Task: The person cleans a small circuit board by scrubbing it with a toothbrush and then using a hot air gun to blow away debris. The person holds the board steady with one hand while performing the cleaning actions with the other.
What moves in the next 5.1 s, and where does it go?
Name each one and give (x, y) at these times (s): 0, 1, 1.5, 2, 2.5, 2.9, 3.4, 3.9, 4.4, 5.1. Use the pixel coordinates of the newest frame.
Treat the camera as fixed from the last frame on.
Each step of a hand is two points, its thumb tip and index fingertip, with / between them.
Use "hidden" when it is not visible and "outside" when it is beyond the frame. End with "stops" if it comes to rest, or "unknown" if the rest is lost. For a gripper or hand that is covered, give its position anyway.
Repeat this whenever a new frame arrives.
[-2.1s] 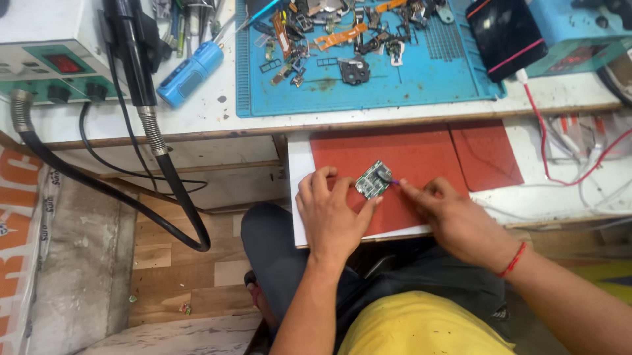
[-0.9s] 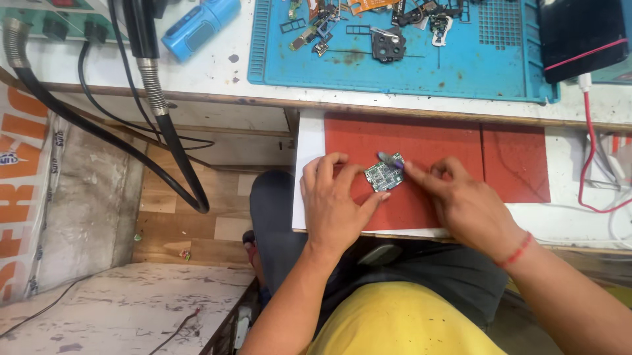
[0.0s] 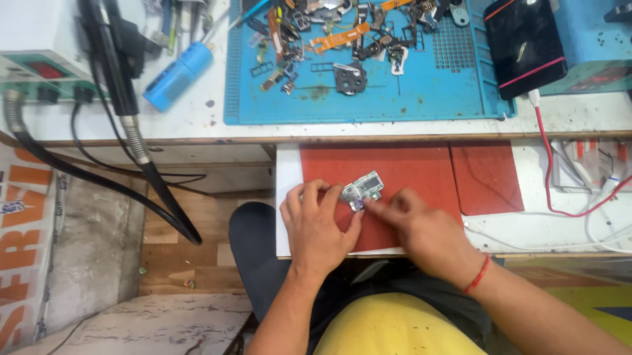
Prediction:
purple toothbrush: (363, 202) (382, 184) (377, 189) (372, 186) (372, 200) (363, 196) (380, 184) (364, 191) (390, 180) (370, 189)
left hand: (358, 213)/(341, 186) (367, 215)/(345, 183) (370, 211)/(349, 188) (440, 303)/(433, 261) (478, 316)/(446, 248) outside/(449, 295) (391, 231)/(355, 183) (361, 203)/(341, 182) (362, 209)/(344, 187) (360, 209)/(343, 184)
right hand: (403, 226)/(367, 199) (416, 213)/(390, 180) (411, 218)/(383, 190) (401, 223)/(381, 190) (397, 233)/(380, 205) (390, 215)/(371, 198) (408, 213)/(388, 185) (399, 219)/(371, 194) (424, 221)/(400, 184) (406, 214)/(378, 186)

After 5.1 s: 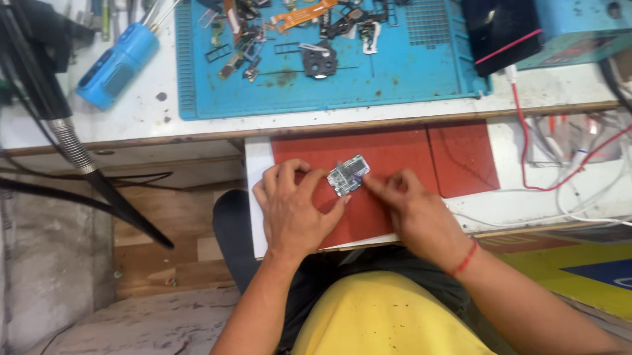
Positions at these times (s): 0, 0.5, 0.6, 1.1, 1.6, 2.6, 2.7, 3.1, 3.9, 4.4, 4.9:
purple toothbrush: (357, 178) (359, 167) (350, 186) (358, 190) (369, 160) (349, 191) (365, 163) (354, 180) (361, 177) (354, 180) (349, 188)
right hand: (395, 204)/(365, 175) (394, 198)/(368, 167) (392, 216)/(361, 189) (402, 221)/(365, 187) (407, 191)/(381, 162) (388, 219)/(358, 192) (399, 192)/(376, 162) (392, 206)/(362, 178) (401, 210)/(370, 172) (393, 213)/(363, 180) (391, 219)/(360, 191)

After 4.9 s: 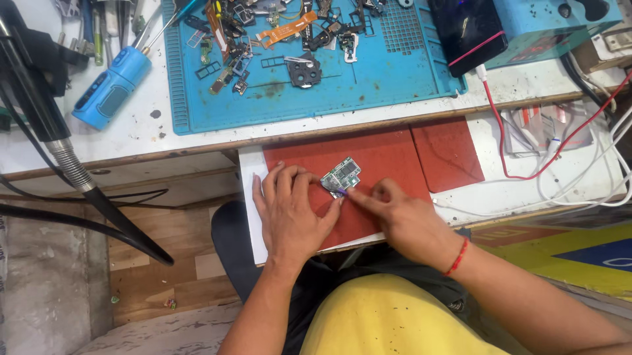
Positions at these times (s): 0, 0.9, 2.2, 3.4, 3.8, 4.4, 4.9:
purple toothbrush: (341, 190) (342, 192) (355, 157) (348, 168) (350, 163) (350, 177) (348, 196)
right hand: (384, 216)/(351, 192) (386, 217)/(350, 191) (389, 186)/(368, 158) (385, 199)/(356, 167) (383, 191)/(360, 163) (391, 197)/(359, 174) (394, 221)/(355, 192)

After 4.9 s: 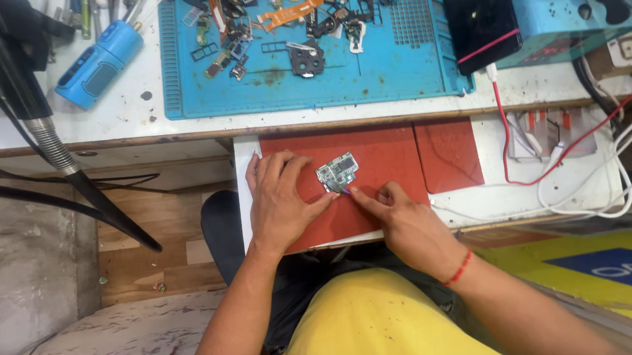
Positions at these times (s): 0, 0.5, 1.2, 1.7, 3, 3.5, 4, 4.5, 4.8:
purple toothbrush: (344, 189) (335, 185) (334, 189) (338, 178) (349, 158) (341, 188) (338, 182) (334, 179) (347, 163)
left hand: (333, 198)/(310, 161) (330, 197)/(314, 172) (332, 197)/(315, 173) (334, 194)/(314, 178) (332, 193)/(313, 170) (334, 195)/(311, 158) (331, 194)/(312, 170) stops
right hand: (389, 216)/(351, 186) (379, 210)/(342, 183) (370, 213)/(343, 189) (376, 202)/(347, 176) (384, 188)/(357, 157) (391, 219)/(352, 186) (381, 214)/(347, 180) (378, 205)/(342, 179) (382, 189)/(355, 163)

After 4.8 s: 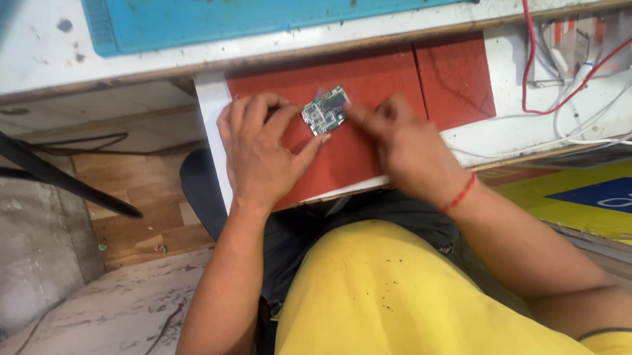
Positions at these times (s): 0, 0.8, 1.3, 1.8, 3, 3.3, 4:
purple toothbrush: (339, 106) (344, 112) (331, 135) (328, 127) (337, 121) (346, 104) (346, 100)
right hand: (380, 136)/(348, 105) (391, 140)/(353, 114) (374, 161)/(341, 140) (383, 151)/(339, 123) (382, 151)/(347, 119) (381, 137)/(357, 104) (379, 132)/(358, 97)

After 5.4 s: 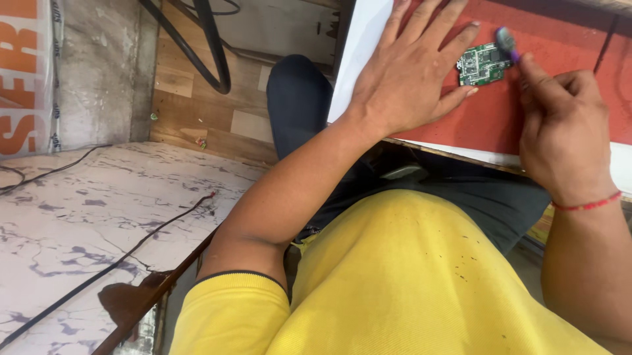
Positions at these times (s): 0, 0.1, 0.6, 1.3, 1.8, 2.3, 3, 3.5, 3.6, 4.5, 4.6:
purple toothbrush: (512, 53) (485, 73) (469, 78) (475, 76) (480, 84) (494, 83) (495, 89) (509, 63) (485, 83) (492, 80) (504, 63)
left hand: (471, 87)/(472, 21) (471, 88)/(469, 24) (466, 89)/(461, 27) (462, 87)/(458, 43) (460, 93)/(454, 50) (463, 95)/(456, 52) (455, 99)/(452, 64) (459, 97)/(454, 61) (460, 96)/(455, 60) stops
right hand: (523, 87)/(520, 54) (510, 114)/(497, 83) (506, 124)/(484, 85) (512, 130)/(489, 80) (520, 136)/(493, 90) (522, 137)/(509, 81) (527, 142)/(511, 87) (537, 116)/(527, 66) (522, 138)/(501, 85) (523, 128)/(507, 79) (527, 116)/(518, 66)

